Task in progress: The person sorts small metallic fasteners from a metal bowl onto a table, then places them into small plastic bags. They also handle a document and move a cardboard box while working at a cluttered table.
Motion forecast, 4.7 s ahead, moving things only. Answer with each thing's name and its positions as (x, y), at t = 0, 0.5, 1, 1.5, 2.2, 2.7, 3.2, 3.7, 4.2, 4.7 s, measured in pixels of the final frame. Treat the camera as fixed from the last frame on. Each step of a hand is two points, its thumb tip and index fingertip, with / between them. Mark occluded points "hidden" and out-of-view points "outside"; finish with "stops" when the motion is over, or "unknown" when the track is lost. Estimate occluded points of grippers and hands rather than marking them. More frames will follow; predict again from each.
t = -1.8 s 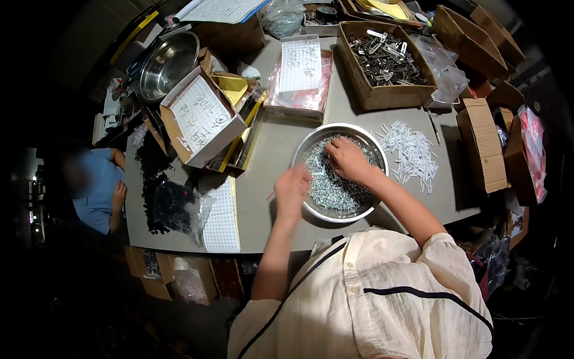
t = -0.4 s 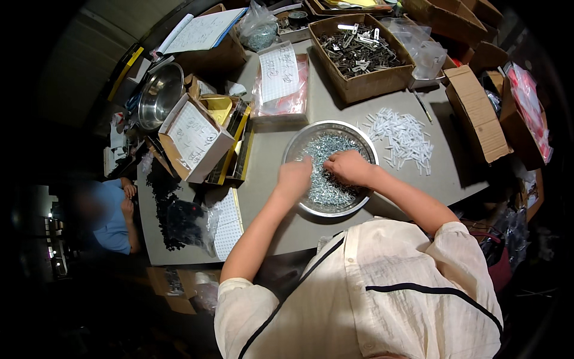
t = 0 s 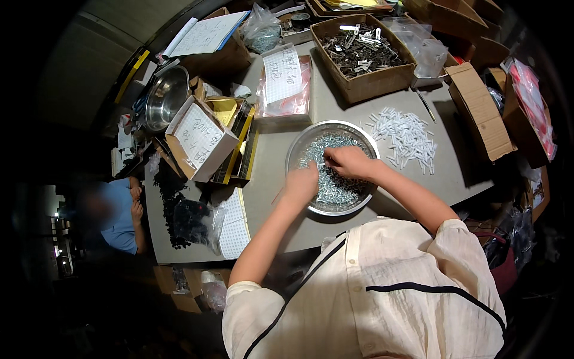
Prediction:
metal bowl of small fasteners: (333, 168) (333, 168) (333, 168) (333, 168) (333, 168) (333, 168) (331, 170) (324, 175) (330, 167) (327, 138)
left hand: (311, 177)/(310, 173) (312, 170)/(309, 166) (319, 161)/(315, 165) (304, 177)/(306, 189) (367, 162)/(368, 175) (408, 149)/(410, 129) (320, 194)/(296, 179) (315, 213)/(289, 210) (309, 204)/(291, 197) (290, 155)/(281, 147)
right hand: (331, 167)/(332, 161) (355, 145)/(347, 147) (409, 137)/(407, 140) (343, 168)/(330, 162) (399, 137)/(393, 133) (412, 176)/(429, 149) (387, 158)/(401, 125) (365, 159)/(354, 142) (372, 150)/(368, 148) (358, 150)/(355, 141)

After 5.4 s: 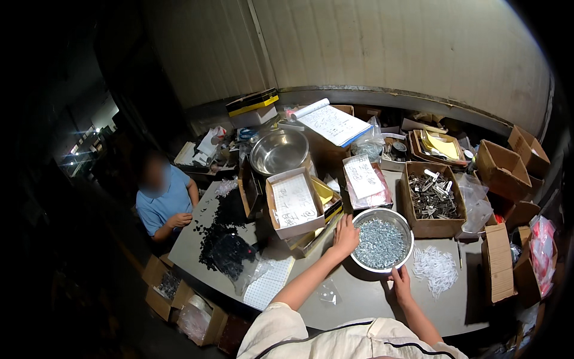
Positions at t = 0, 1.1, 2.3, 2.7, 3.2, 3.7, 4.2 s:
metal bowl of small fasteners: (380, 241) (379, 241) (392, 213) (392, 213) hidden hidden hidden
blue clipboard with papers: (331, 123) (355, 126) (375, 281) (376, 278) (376, 277) (384, 278) (383, 260)
left hand: (356, 230)/(350, 217) (359, 148)/(357, 147) (330, 321)/(335, 305) (329, 317)/(335, 300) (330, 318)/(337, 302) (339, 312)/(345, 300) (342, 305)/(348, 293)
right hand: (393, 270)/(392, 265) (389, 274)/(389, 272) (431, 219)/(422, 226) (433, 222)/(424, 228) (426, 205)/(419, 217) (425, 228)/(426, 220) (415, 274)/(418, 256)

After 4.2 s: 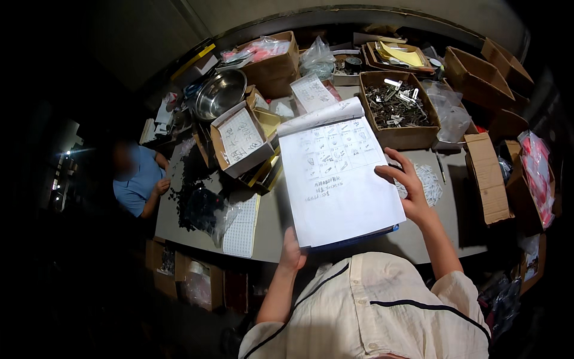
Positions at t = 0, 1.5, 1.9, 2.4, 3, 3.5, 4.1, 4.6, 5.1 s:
blue clipboard with papers: (339, 178) (343, 189) (347, 192) (349, 195) stops
left hand: (309, 235)/(313, 221) (302, 239)/(309, 218) (307, 245)/(313, 222) (310, 249)/(315, 226) (309, 252)/(317, 226) (309, 252)/(316, 225) (310, 251)/(318, 226) stops
right hand: (383, 191)/(380, 169) outside/(470, 335) outside/(438, 346) outside/(456, 348) outside/(458, 357) outside/(462, 344) outside/(464, 330) (458, 358)/(465, 335) (465, 358)/(462, 347)

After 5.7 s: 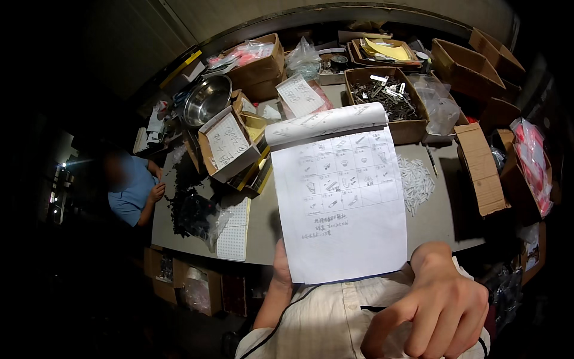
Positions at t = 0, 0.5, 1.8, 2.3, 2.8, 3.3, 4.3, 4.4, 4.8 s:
blue clipboard with papers: (337, 195) (337, 194) (336, 190) (343, 194) (343, 196) (347, 204) (327, 192) (323, 187) (297, 109)
left hand: (294, 245)/(307, 226) (293, 245)/(307, 227) (298, 235)/(311, 220) (300, 242)/(309, 222) (297, 242)/(310, 224) (289, 237)/(304, 223) (301, 242)/(310, 217) (299, 235)/(307, 212) (272, 221)/(290, 204)
right hand: outside/(453, 342) (459, 357)/(456, 343) (404, 207)/(399, 188) (406, 207)/(403, 193) (403, 208)/(398, 187) (398, 203)/(397, 187) (384, 160)/(366, 159) (366, 179)/(355, 168) (338, 99)/(331, 99)

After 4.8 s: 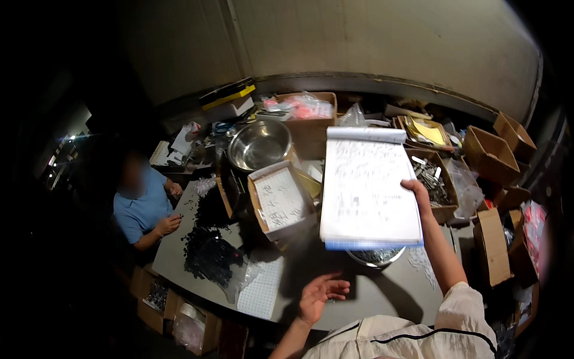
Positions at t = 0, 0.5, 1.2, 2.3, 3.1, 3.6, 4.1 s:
blue clipboard with papers: (370, 188) (317, 109) (315, 113) stops
small clear zip bag: hidden hidden (336, 290) (374, 303) (373, 316) (390, 311) (380, 295)
left hand: (324, 290)/(338, 274) (343, 301)/(344, 284) (329, 285)/(327, 277) (366, 299)/(365, 294) (377, 316)/(370, 319) (391, 314)/(386, 308) (377, 296)/(379, 288)
right hand: (403, 184)/(391, 180) (338, 108)/(333, 117) (385, 262)/(383, 267) (385, 297)/(381, 299) (402, 311)/(397, 306) (405, 317)/(397, 308) (396, 303)/(388, 292)

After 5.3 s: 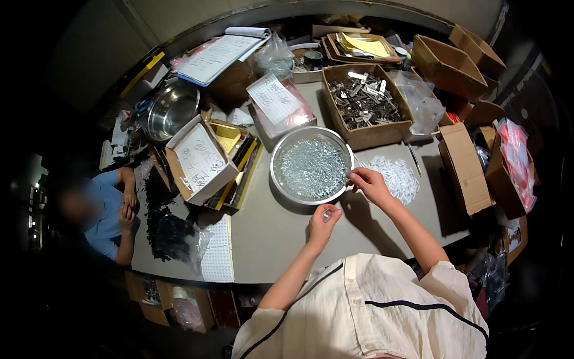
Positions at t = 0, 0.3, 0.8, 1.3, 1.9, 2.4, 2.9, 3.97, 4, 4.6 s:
metal bowl of small fasteners: (312, 166) (311, 165) (310, 180) (312, 173) (291, 113) (292, 104) stops
small clear zip bag: (326, 215) hidden hidden hidden hidden (256, 200) (292, 231) (332, 243) (331, 242) (352, 221)
shallow box of red zip bags with paper label: (281, 106) (281, 106) (282, 107) (297, 91) (344, 143) (323, 176) (300, 181) stops
cardboard box of metal clips: (366, 104) (366, 104) (366, 104) (366, 104) (366, 104) (366, 104) (366, 104) (370, 115) (371, 119) (382, 144)
left hand: (340, 211)/(335, 210) (314, 200)/(319, 209) (311, 220)/(316, 228) (316, 209)/(323, 215) (283, 134)/(287, 139) (269, 195)/(261, 188) (307, 226)/(299, 219) (344, 241)/(340, 234) (342, 239)/(338, 233) (354, 218)/(351, 214)
right hand: (351, 176)/(349, 177) (322, 133)/(322, 126) (314, 116)/(308, 114) (349, 113)/(339, 106) (398, 177)/(389, 161) (370, 201)/(361, 184) (360, 126)/(356, 121) (368, 144)/(363, 138) (368, 148)/(363, 143) (415, 176)/(411, 166)

